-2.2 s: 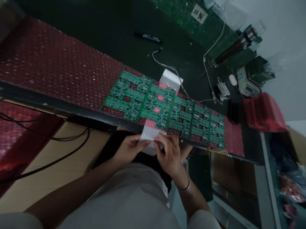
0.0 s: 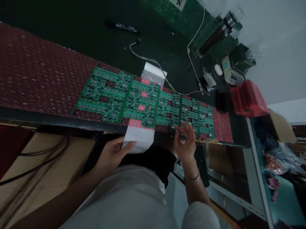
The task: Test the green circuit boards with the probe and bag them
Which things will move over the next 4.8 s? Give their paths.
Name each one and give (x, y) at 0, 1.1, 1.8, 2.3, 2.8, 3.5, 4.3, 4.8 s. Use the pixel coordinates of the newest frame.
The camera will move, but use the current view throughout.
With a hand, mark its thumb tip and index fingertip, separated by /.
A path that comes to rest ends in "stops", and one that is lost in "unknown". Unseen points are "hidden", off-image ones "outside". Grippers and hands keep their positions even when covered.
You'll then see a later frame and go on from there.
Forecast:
white label strip: hidden (139, 139) (138, 138) hidden hidden (135, 136) (133, 136) (132, 135)
right hand: (176, 132)/(187, 124) (166, 103)/(172, 85) (181, 101)/(181, 102) (177, 101)/(176, 103) (181, 108)/(174, 102) (135, 143)/(131, 140) (131, 146)/(123, 136) (128, 146)/(124, 134)

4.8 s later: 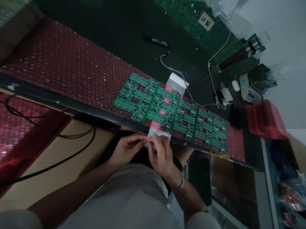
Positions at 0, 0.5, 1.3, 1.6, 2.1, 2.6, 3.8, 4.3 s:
right hand: (151, 144)/(156, 133) (170, 125)/(176, 111) (170, 127)/(177, 114) (168, 127)/(175, 115) (167, 128)/(172, 118) (170, 132)/(176, 120) (163, 99)/(164, 88) (163, 99)/(163, 87)

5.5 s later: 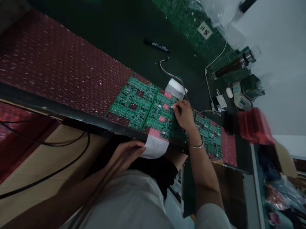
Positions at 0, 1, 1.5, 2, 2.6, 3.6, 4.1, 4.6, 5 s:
white label strip: (155, 147) (155, 148) (156, 148) (156, 150) (157, 153) (158, 151) (157, 150) (153, 154) (150, 156)
left hand: (146, 149)/(146, 148) (154, 153)/(153, 148) (159, 154)/(155, 150) (158, 159)/(156, 155) (158, 159)/(157, 156) (160, 158)/(157, 152) (158, 157)/(156, 150) unknown
right hand: (175, 106)/(173, 108) (179, 134)/(177, 129) (170, 157)/(171, 156) (168, 156)/(169, 155) (171, 157)/(169, 156) (170, 156)/(173, 146) (168, 156)/(175, 146) (161, 145)/(176, 128) (138, 122)/(144, 101)

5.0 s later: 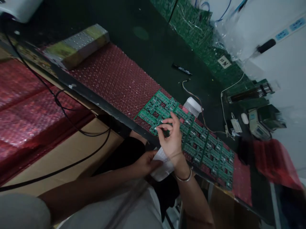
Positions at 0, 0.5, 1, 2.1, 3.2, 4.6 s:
white label strip: (163, 163) (160, 167) (159, 169) (159, 169) (162, 160) hidden
right hand: (159, 128)/(170, 111) (157, 129)/(161, 114) (157, 136)/(160, 121) (154, 134)/(164, 119) (159, 102)/(159, 102) (171, 106)/(171, 99)

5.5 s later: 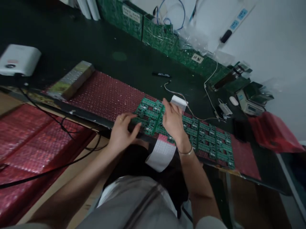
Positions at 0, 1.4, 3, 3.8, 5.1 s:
black smartphone: (240, 130) hidden hidden (153, 86) hidden
long red bubble wrap sheet: (125, 101) (125, 101) (125, 101) (125, 101) (253, 152)
green circuit board panel: (224, 148) (224, 148) (224, 148) (224, 148) (232, 143)

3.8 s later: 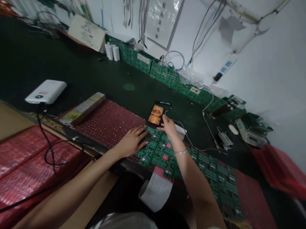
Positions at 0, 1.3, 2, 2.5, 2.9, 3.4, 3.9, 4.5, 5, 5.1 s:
long red bubble wrap sheet: (122, 125) (281, 203) (248, 188) (246, 189) (251, 192) (257, 193) (235, 173) (226, 178) (227, 173) (227, 171)
green circuit board panel: (229, 191) (245, 184) hidden hidden hidden hidden hidden hidden hidden hidden
green circuit board panel: (208, 177) (208, 177) (208, 177) (208, 177) (212, 175) (226, 179) hidden hidden hidden hidden
left hand: (147, 142)/(148, 132) (249, 208)/(246, 191) (232, 169)/(230, 165) (228, 191)/(229, 180) (210, 173)/(209, 168) (222, 179)/(220, 175) (211, 162)/(216, 155) (209, 185)/(209, 176) (192, 163)/(194, 162) (193, 164)/(195, 163)
right hand: (164, 113)/(161, 118) (283, 210)/(279, 218) (239, 197)/(236, 191) (246, 196)/(246, 189) (246, 196)/(244, 182) (248, 196)/(245, 181) (224, 181)/(221, 164) (219, 180)/(223, 167) (221, 171)/(216, 162) (219, 168)/(213, 160)

